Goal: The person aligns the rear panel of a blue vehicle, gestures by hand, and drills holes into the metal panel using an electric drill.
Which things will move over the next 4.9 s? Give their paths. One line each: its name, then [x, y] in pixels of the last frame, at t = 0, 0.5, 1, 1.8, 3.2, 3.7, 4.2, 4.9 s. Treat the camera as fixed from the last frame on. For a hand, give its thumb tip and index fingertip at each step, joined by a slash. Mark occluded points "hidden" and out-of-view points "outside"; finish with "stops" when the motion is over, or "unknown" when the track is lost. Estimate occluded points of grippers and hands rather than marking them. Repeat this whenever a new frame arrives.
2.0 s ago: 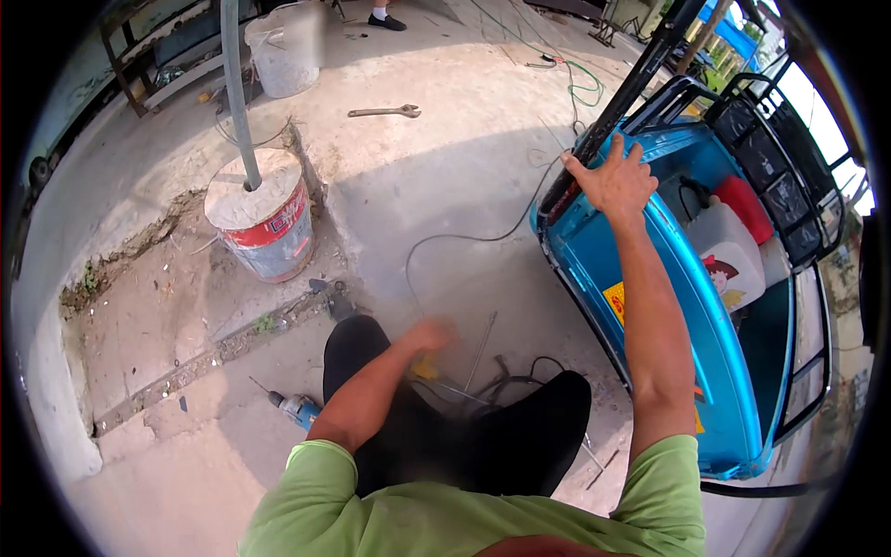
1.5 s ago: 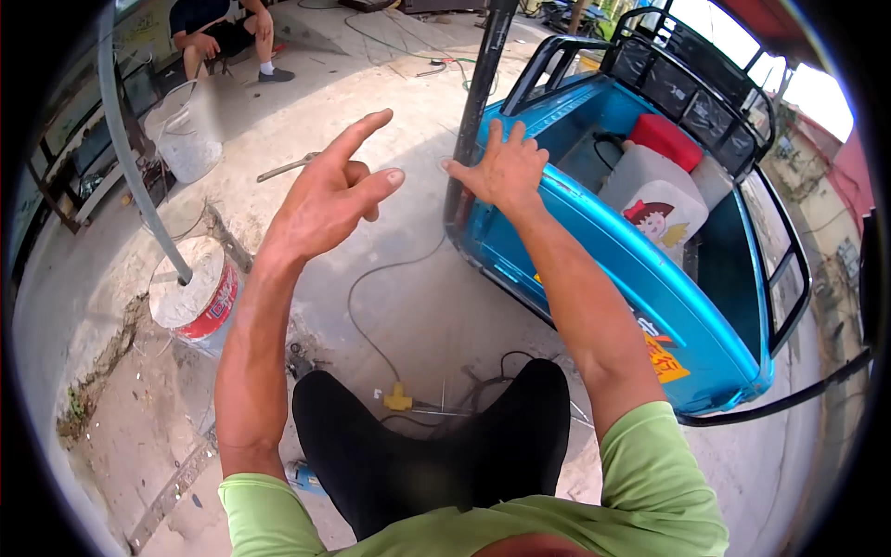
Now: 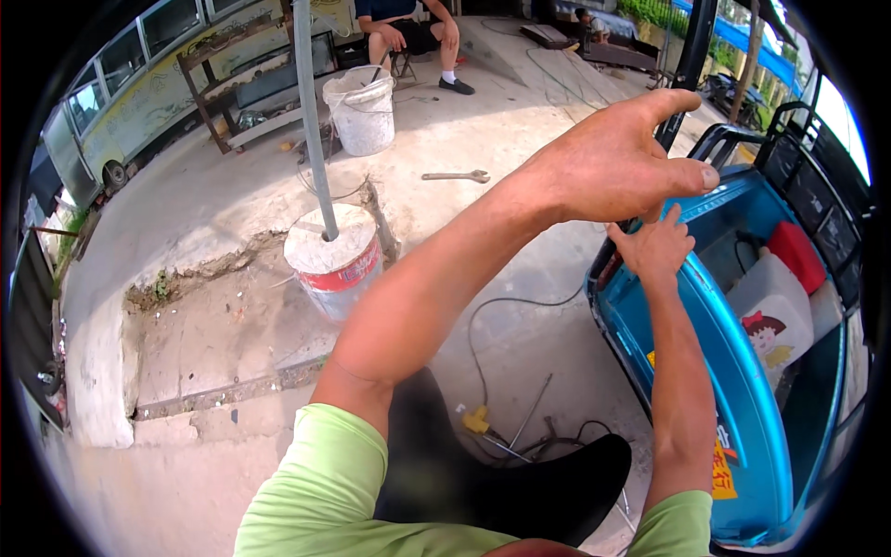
blue electric drill: [357, 443] [357, 443] [346, 447] [352, 452] [355, 388] [369, 379] stops
dark gray angle grinder: [401, 352] [401, 352] [401, 352] [401, 352] [401, 352] [401, 343] [399, 326] [406, 326]
left hand: [702, 188]/[672, 107] [438, 295]/[435, 283] [392, 419]/[375, 415] [401, 458]/[398, 452] [410, 412]/[404, 404] [418, 369]/[400, 369] [404, 326]/[387, 328] [406, 340]/[396, 333]
right hand: [615, 228]/[661, 198] [612, 227]/[660, 198] [609, 225]/[658, 196] [614, 225]/[661, 197] [642, 224]/[687, 196] [643, 226]/[686, 202] [629, 219]/[674, 200] [629, 216]/[674, 198]

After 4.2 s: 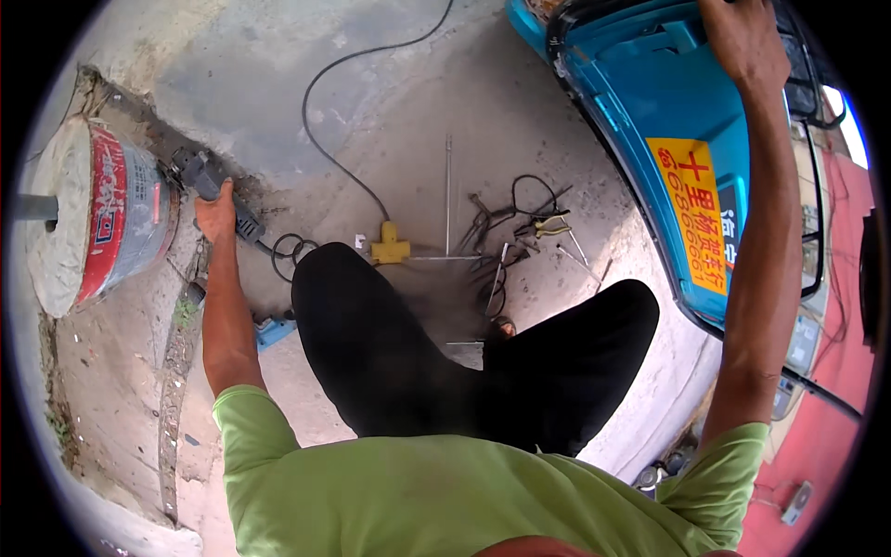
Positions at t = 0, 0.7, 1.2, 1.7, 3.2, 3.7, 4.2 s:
left hand: [225, 183]/[207, 200] [239, 207]/[222, 204] [480, 172]/[459, 151] [595, 119]/[583, 114] [561, 87]/[590, 88] [568, 87]/[596, 85] [431, 180]/[440, 187]

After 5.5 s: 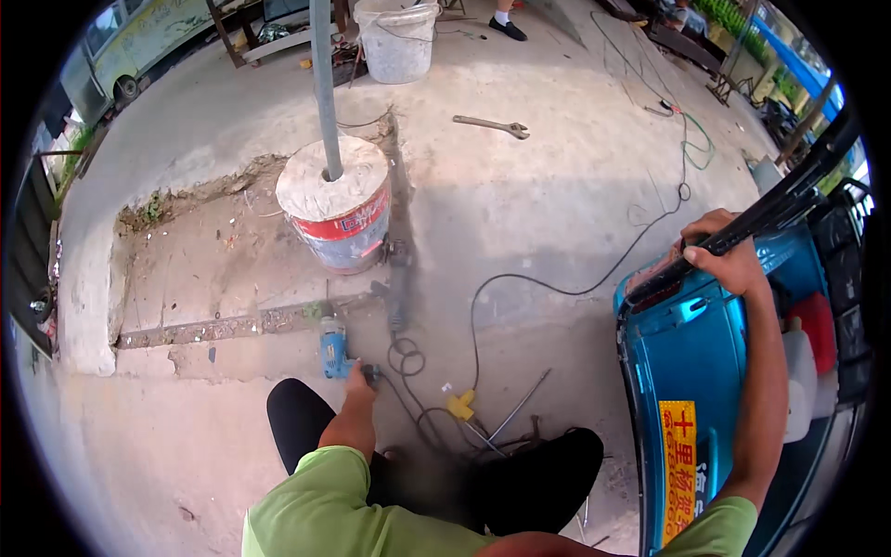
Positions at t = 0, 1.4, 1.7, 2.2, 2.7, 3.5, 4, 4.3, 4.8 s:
blue electric drill: [334, 350] [488, 390] [502, 401] [508, 405] [515, 410] [515, 408] [510, 402] stops
left hand: [359, 359]/[362, 366] [450, 414]/[467, 403] [469, 425]/[485, 409] [480, 429]/[493, 414] [486, 433]/[499, 418] [485, 433]/[498, 418] [480, 421]/[493, 416] [483, 427]/[495, 420] [487, 419]/[499, 411]
right hand: [691, 259]/[693, 240] [674, 248]/[689, 234] [687, 247]/[694, 238] [691, 245]/[694, 232] [689, 242]/[693, 230] [689, 242]/[694, 227] [689, 241]/[696, 225] [687, 242]/[702, 219] [692, 239]/[747, 233]

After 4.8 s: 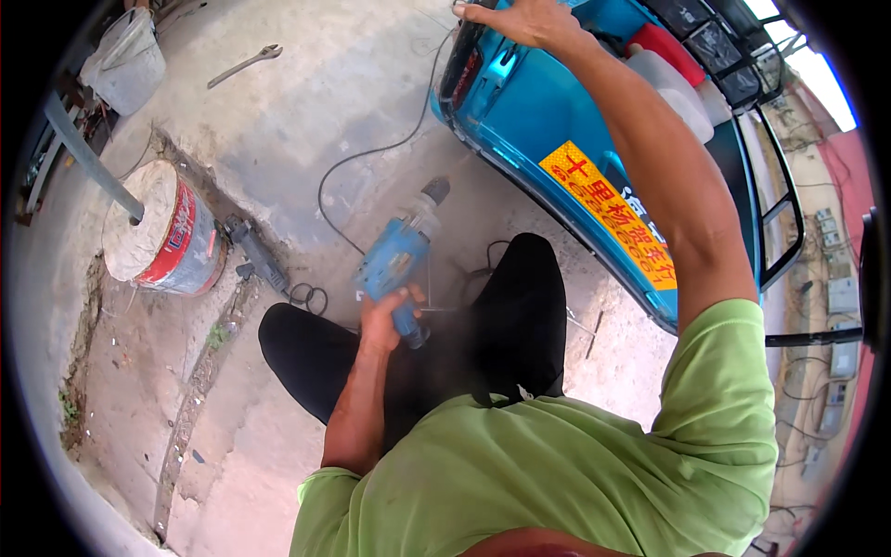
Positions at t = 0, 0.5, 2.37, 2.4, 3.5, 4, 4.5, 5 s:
blue electric drill: [395, 258] [407, 257] [408, 255] [409, 255] [409, 252] [420, 242] [415, 246] [414, 252]
left hand: [403, 289]/[408, 274] [417, 290]/[416, 273] [419, 287]/[411, 278] [420, 286]/[412, 278] [421, 282]/[419, 276] [429, 273]/[432, 270] [423, 274]/[428, 269] [422, 285]/[433, 279]
right hand: [465, 6]/outside [469, 27]/outside [469, 20]/[532, 1] [470, 20]/[533, 0] [469, 15]/outside [471, 15]/outside [471, 19]/outside [469, 17]/outside

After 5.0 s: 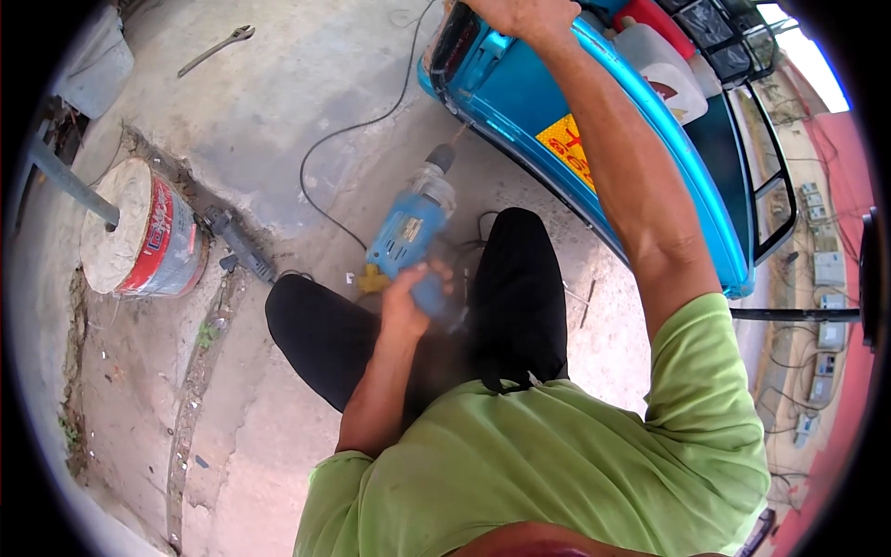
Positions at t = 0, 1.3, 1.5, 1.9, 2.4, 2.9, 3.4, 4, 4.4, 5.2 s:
blue electric drill: [408, 233] [394, 243] [391, 248] [393, 248] [391, 248] [390, 244] [396, 247] [408, 233] [401, 243] [389, 252]
left hand: [419, 266]/[429, 259] [415, 278]/[410, 259] [413, 284]/[403, 262] [416, 283]/[407, 266] [407, 282]/[409, 270] [407, 277]/[408, 268] [409, 283]/[412, 271] [378, 273]/[422, 259] [417, 286]/[417, 267] [409, 289]/[400, 266]

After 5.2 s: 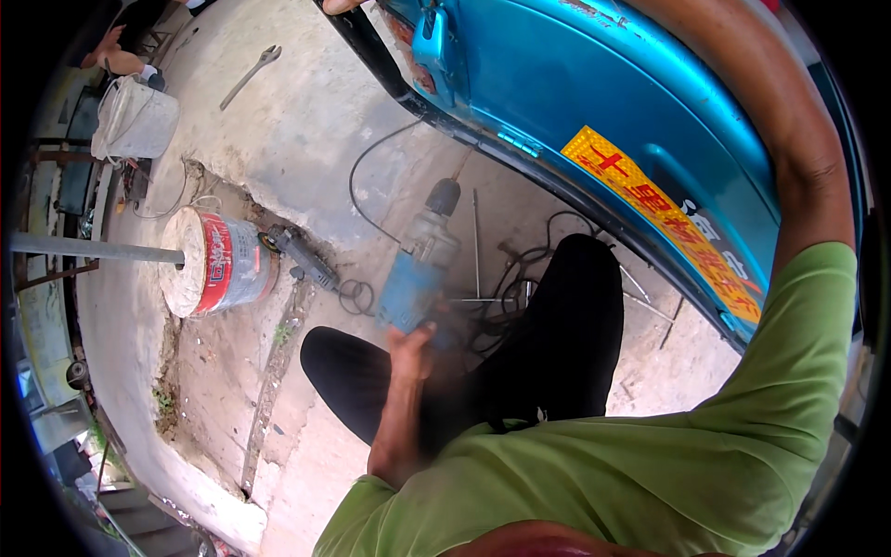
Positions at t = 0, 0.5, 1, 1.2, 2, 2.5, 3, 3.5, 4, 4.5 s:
blue electric drill: [414, 285] [413, 282] [408, 278] [417, 274] [406, 286] [400, 279] [406, 274] [403, 273] [397, 274] [393, 272]
left hand: [431, 326]/[427, 298] [432, 318]/[424, 297] [425, 312]/[423, 297] [431, 311]/[423, 296] [434, 207]/[390, 195] [444, 192]/[417, 194] [461, 195]/[407, 174] [451, 189]/[406, 183] [455, 196]/[398, 179] [433, 180]/[398, 181]
right hand: [333, 0]/outside outside [385, 165]/[402, 104] [442, 214]/[444, 211] [406, 198]/[400, 211] [403, 204]/[395, 205] [394, 199]/[395, 193] [394, 202]/[391, 199] [381, 201]/[388, 193] [383, 207]/[383, 201]

